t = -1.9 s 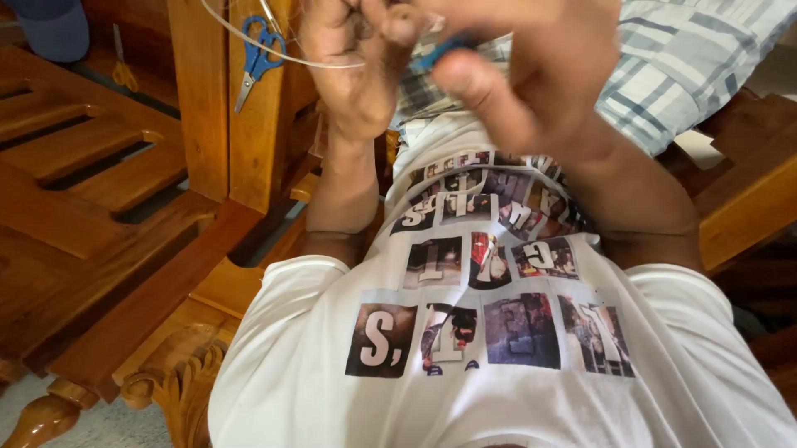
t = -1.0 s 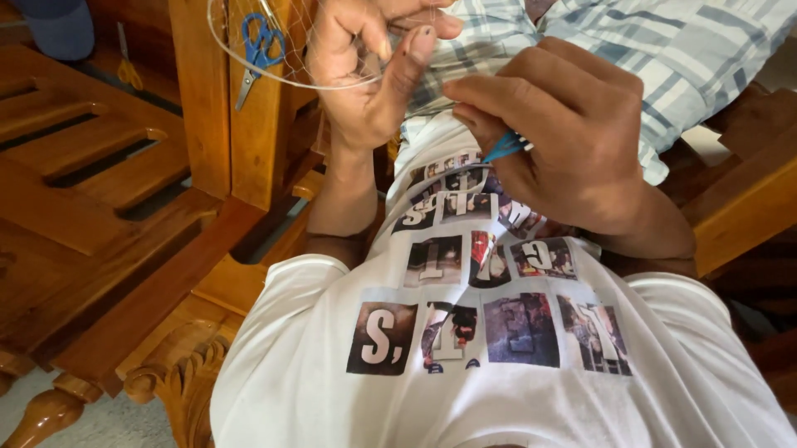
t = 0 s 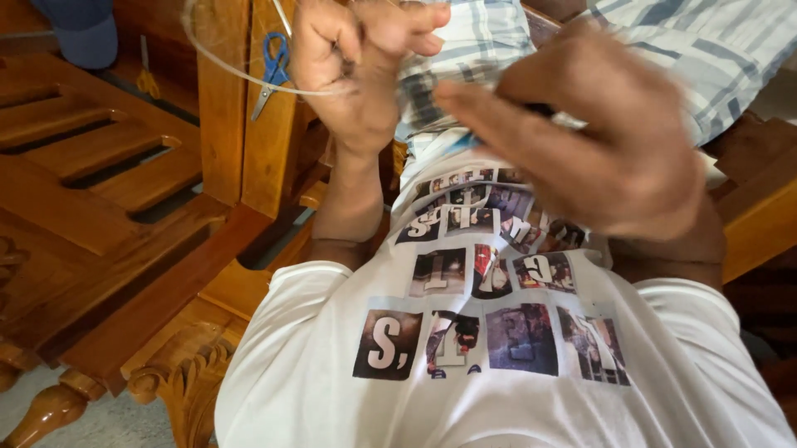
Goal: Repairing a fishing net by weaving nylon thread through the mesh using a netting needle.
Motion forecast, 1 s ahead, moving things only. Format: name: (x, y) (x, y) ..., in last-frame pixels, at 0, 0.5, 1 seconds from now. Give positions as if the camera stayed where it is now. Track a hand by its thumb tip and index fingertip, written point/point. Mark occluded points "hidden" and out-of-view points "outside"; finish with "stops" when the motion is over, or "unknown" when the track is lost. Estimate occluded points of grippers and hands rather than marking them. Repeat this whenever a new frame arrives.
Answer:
nylon fishing net with white rim cord: (259, 44) (246, 44) (279, 22)
left hand: (412, 24)/(366, 48) (375, 13)/(368, 53) (398, 35)/(385, 39)

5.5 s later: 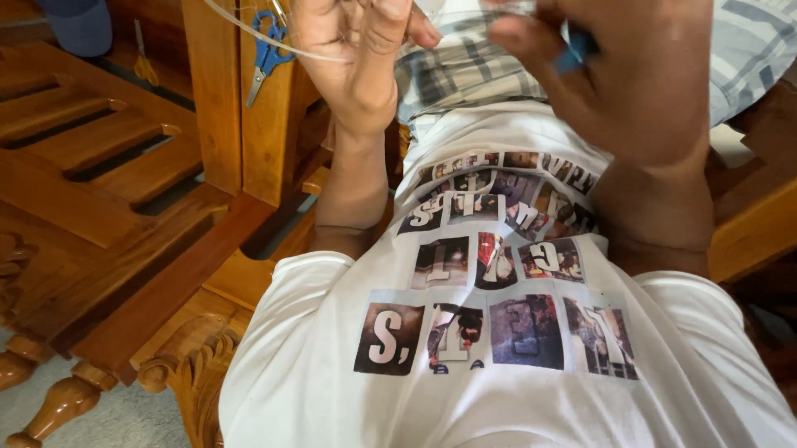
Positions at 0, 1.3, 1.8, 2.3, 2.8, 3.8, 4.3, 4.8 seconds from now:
nylon fishing net with white rim cord: (280, 20) hidden (138, 46) (122, 33) (194, 27) (202, 61) (207, 33) outside
blue netting needle: (575, 50) hidden (273, 132) (299, 148) (408, 259) (486, 101) (486, 43) hidden
blue-handled scissors: (264, 60) (264, 60) (264, 60) (261, 58) (286, 55) (396, 42) outside outside
right hand: (502, 28)/(568, 57) (276, 99)/(265, 87) (255, 87)/(265, 91) (289, 112)/(275, 106) (381, 245)/(349, 273) (401, 62)/(418, 31) (424, 7)/(413, 9) outside

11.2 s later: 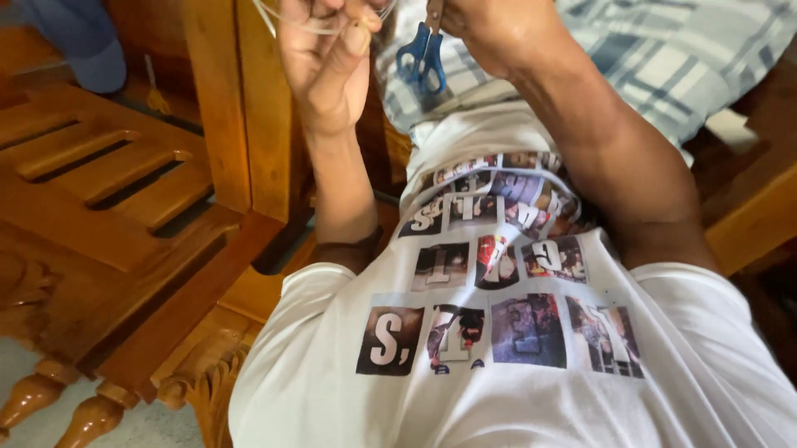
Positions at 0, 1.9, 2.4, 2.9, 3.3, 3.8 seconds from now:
nylon fishing net with white rim cord: (311, 15) hidden hidden hidden (24, 93) (63, 21)
blue netting needle: hidden (335, 344) (430, 35) (305, 56) (265, 94) outside
blue-handled scissors: (427, 47) hidden (375, 44) (274, 112) hidden hidden
right hand: outside (339, 259)/(400, 237) (357, 62)/(358, 44) (262, 80)/(262, 62) (261, 104)/(262, 64) outside/(412, 10)

